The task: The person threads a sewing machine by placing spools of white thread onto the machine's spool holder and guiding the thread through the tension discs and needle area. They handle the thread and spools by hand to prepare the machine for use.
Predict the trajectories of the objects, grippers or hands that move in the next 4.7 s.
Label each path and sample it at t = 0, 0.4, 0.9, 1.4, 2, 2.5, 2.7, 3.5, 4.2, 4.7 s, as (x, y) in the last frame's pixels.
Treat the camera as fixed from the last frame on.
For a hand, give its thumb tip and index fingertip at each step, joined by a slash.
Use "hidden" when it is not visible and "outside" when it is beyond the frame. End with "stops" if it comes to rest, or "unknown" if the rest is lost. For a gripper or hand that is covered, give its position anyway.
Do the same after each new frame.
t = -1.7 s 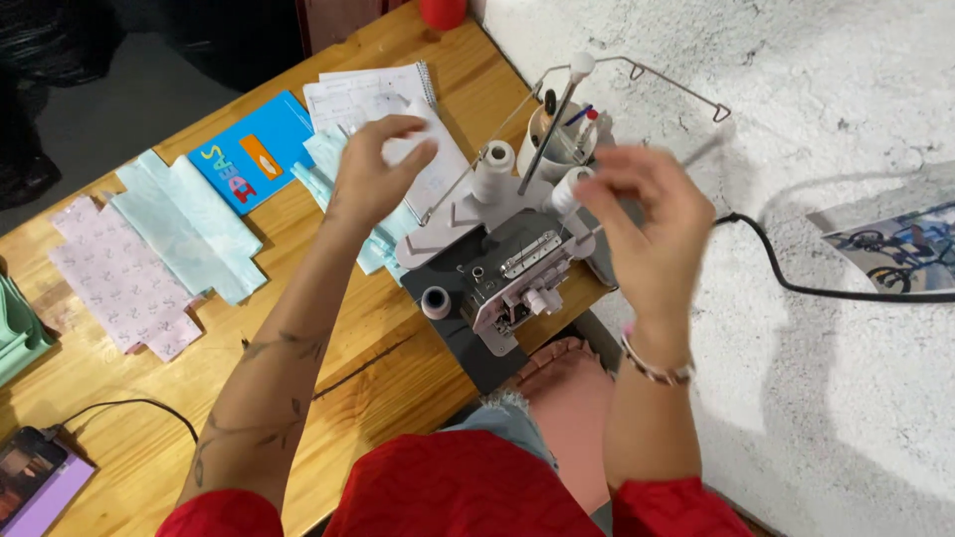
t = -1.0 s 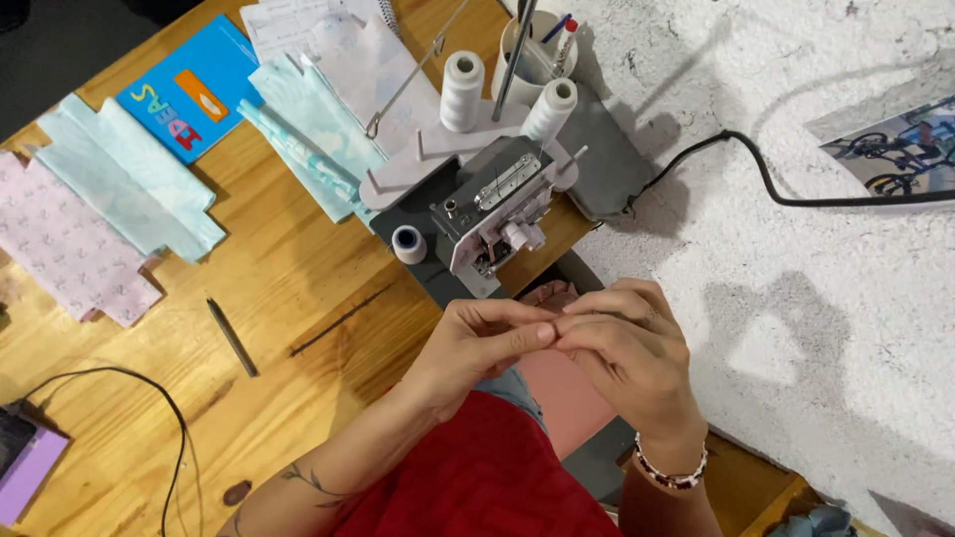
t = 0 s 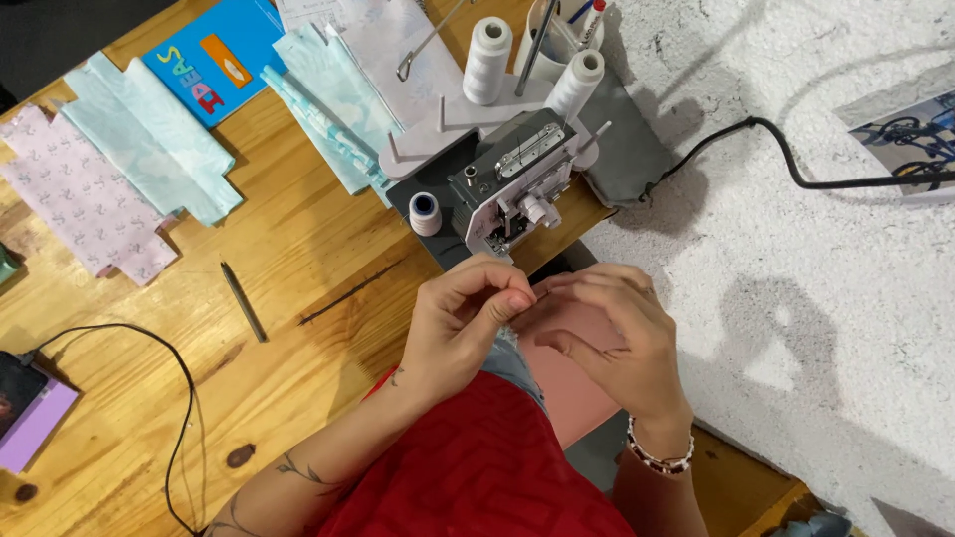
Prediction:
white thread: (534, 300) (528, 309) (555, 201) (546, 156) (550, 151) stops
left hand: (527, 287)/(534, 296) (522, 279)/(532, 290) (484, 250)/(505, 229) (446, 245)/(469, 245) (458, 244)/(480, 247) (463, 249)/(487, 252) (467, 250)/(487, 255) (467, 253)/(487, 258) stops
right hand: (534, 321)/(560, 295) (518, 315)/(533, 288) (555, 203)/(563, 209) (545, 159)/(552, 158) (549, 153)/(554, 149) (545, 155)/(550, 154) (546, 157)/(551, 154) (549, 148)/(553, 146) stops

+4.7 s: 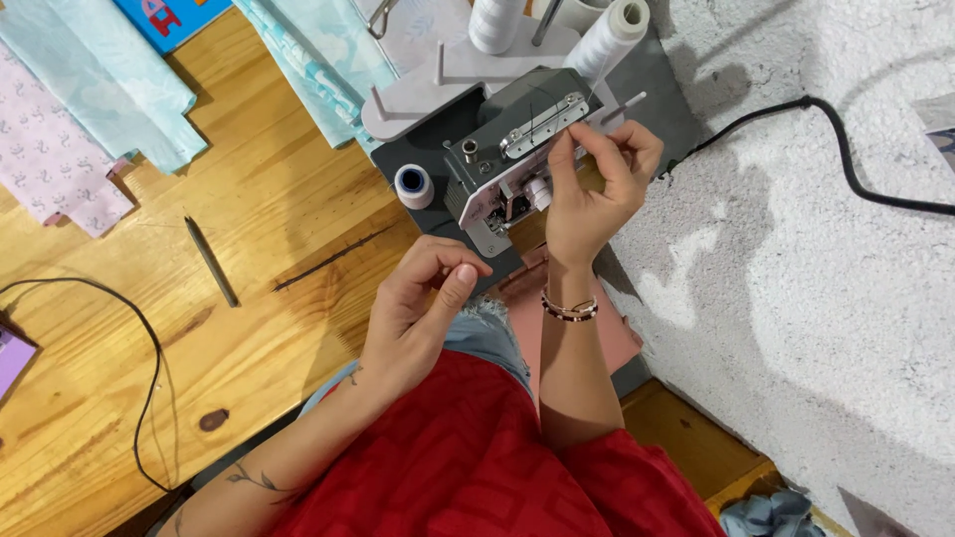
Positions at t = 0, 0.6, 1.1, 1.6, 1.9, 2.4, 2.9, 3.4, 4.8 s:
white thread: (570, 128) (563, 136) (568, 132) (571, 127) (571, 127) (580, 121) (577, 125) (739, 128) (796, 170)
left hand: (469, 263)/(490, 271) (469, 266)/(491, 272) (468, 267)/(489, 275) (472, 269)/(494, 276) (476, 267)/(495, 273) (575, 102)/(573, 99) (557, 86)/(566, 100) (724, 103)/(722, 119) (469, 8)/outside
right hand: (564, 127)/(571, 126) (560, 139)/(565, 139) (568, 135)/(570, 135) (572, 128)/(576, 127) (569, 127)/(571, 127) (567, 129)/(567, 127) (572, 133)/(576, 127) (676, 126)/(670, 141) outside/(946, 175)

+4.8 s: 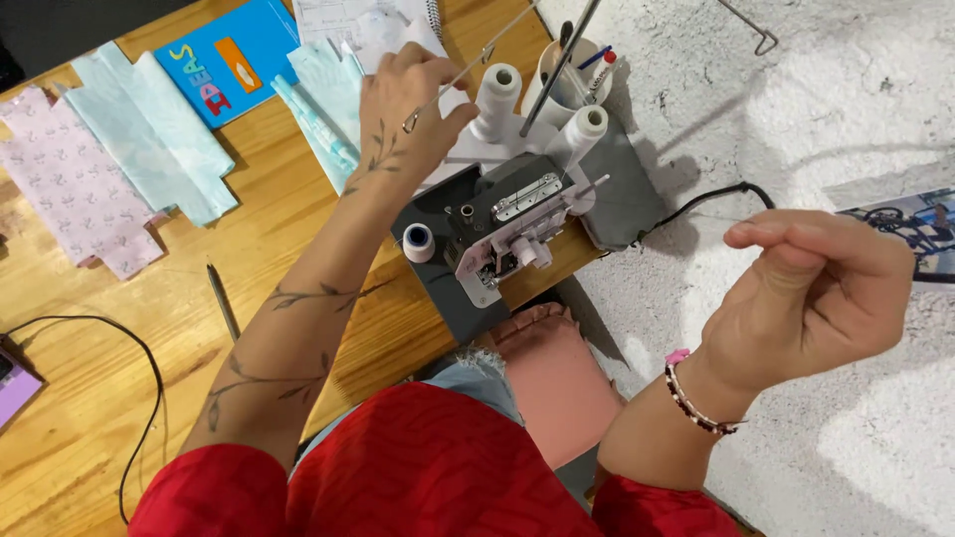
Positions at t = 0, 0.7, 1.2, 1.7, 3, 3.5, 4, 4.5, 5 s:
white thread: (701, 221) (718, 226) (653, 206) (666, 205) (503, 97) (505, 113) (533, 112) (534, 74) (547, 19)
left hand: (471, 104)/(460, 89) (469, 92)/(465, 94) (481, 145)/(463, 105) (460, 143)/(477, 130) (479, 50)/(498, 64) (446, 46)/(460, 63) (522, 101)/(534, 92) (520, 57)/(525, 65) outside
right hand: (808, 244)/(799, 226) (787, 241)/(777, 231) (717, 210)/(713, 208) (725, 210)/(719, 213) (474, 141)/(500, 109) (532, 134)/(537, 134) (528, 122)/(531, 118) (548, 88)/(549, 87) (579, 93)/(578, 88)

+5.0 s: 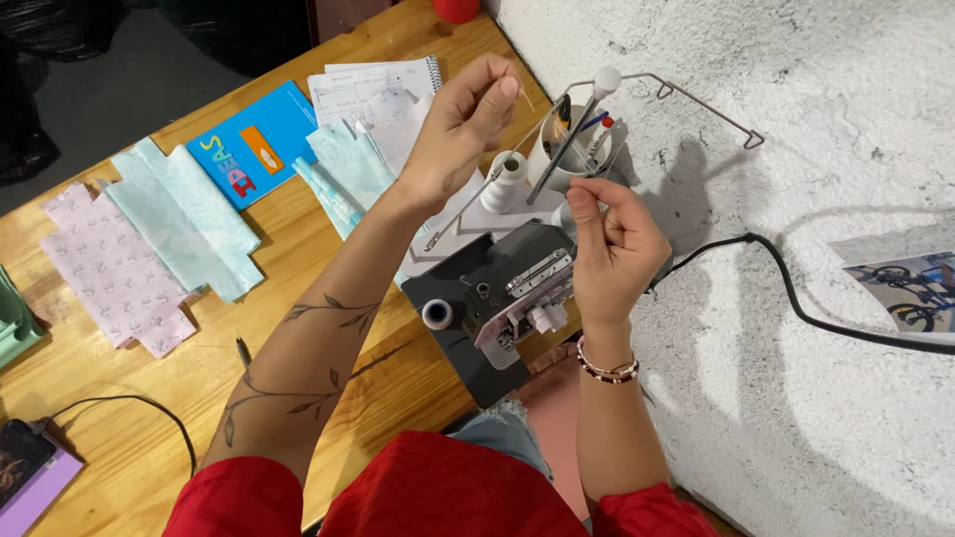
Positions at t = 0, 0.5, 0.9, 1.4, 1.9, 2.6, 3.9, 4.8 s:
white thread: (543, 131) (557, 128) (561, 116) (575, 147) (631, 245) (589, 277) (575, 305) (625, 320)
left hand: (513, 82)/(510, 103) (537, 77)/(536, 98) (548, 92)/(546, 110) (541, 90)/(549, 82) (611, 214)/(598, 236) (571, 282)/(578, 270) (570, 312)/(572, 301) (616, 322)/(620, 327)
right hand: (578, 191)/(577, 184) (578, 191)/(577, 185) (566, 165)/(576, 142) (581, 155)/(578, 153) (640, 250)/(630, 257) (618, 261)/(635, 265) (574, 304)/(576, 279) (625, 314)/(627, 314)

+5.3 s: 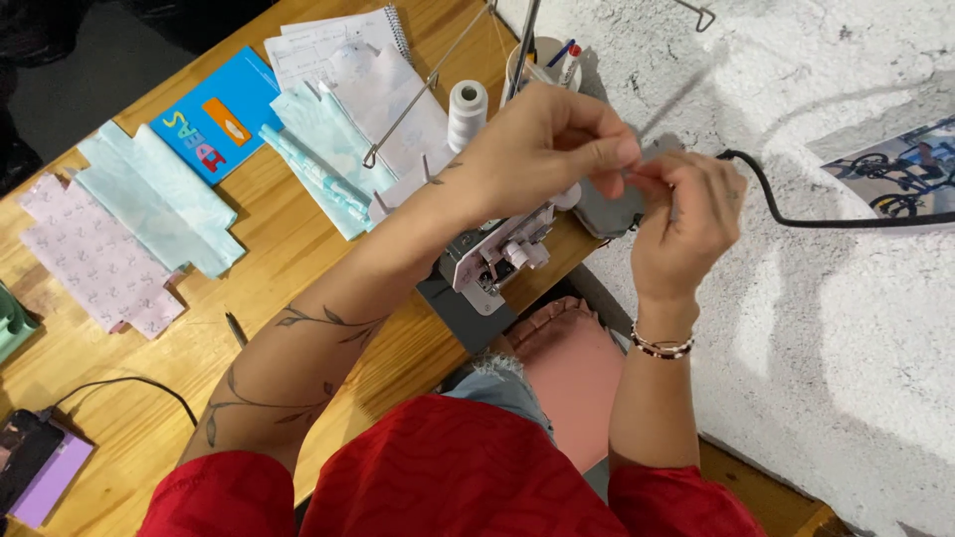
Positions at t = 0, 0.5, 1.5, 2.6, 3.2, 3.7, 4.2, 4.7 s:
white thread: (631, 170) (589, 204) (585, 208) (550, 206) (580, 205) (595, 206) (616, 202) (610, 200)
left hand: (637, 152)/(627, 177) (609, 151)/(615, 154) (573, 202)/(576, 200) (553, 201)/(551, 200) (547, 198)/(540, 192) (555, 201)/(552, 197) (557, 196)/(560, 194) (545, 178)/(542, 185)
right hand: (650, 162)/(644, 173) (588, 215)/(588, 236) (616, 173)/(601, 188) (540, 210)/(560, 191) (614, 199)/(610, 208) (709, 209)/(690, 205) (762, 179)/(747, 184) (751, 184)/(739, 191)

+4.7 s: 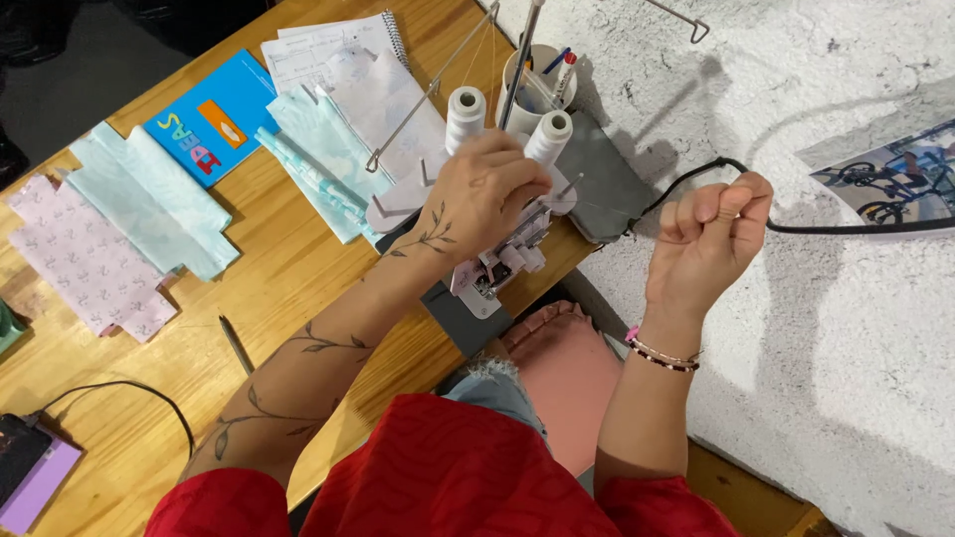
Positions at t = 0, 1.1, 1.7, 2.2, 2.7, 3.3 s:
white thread: (609, 204) (611, 200) (572, 204) (614, 196) (621, 189) (558, 218)
left hand: (544, 182)/(542, 189) (566, 191)/(546, 173) (542, 176)/(527, 164) (560, 208)/(535, 186) (548, 202)/(529, 177) (560, 186)/(532, 162)
right hand: (746, 190)/(734, 197) (740, 158)/(734, 161) (641, 202)/(635, 208) (761, 181)/(750, 181) (779, 183)/(766, 184) (567, 233)/(566, 227)

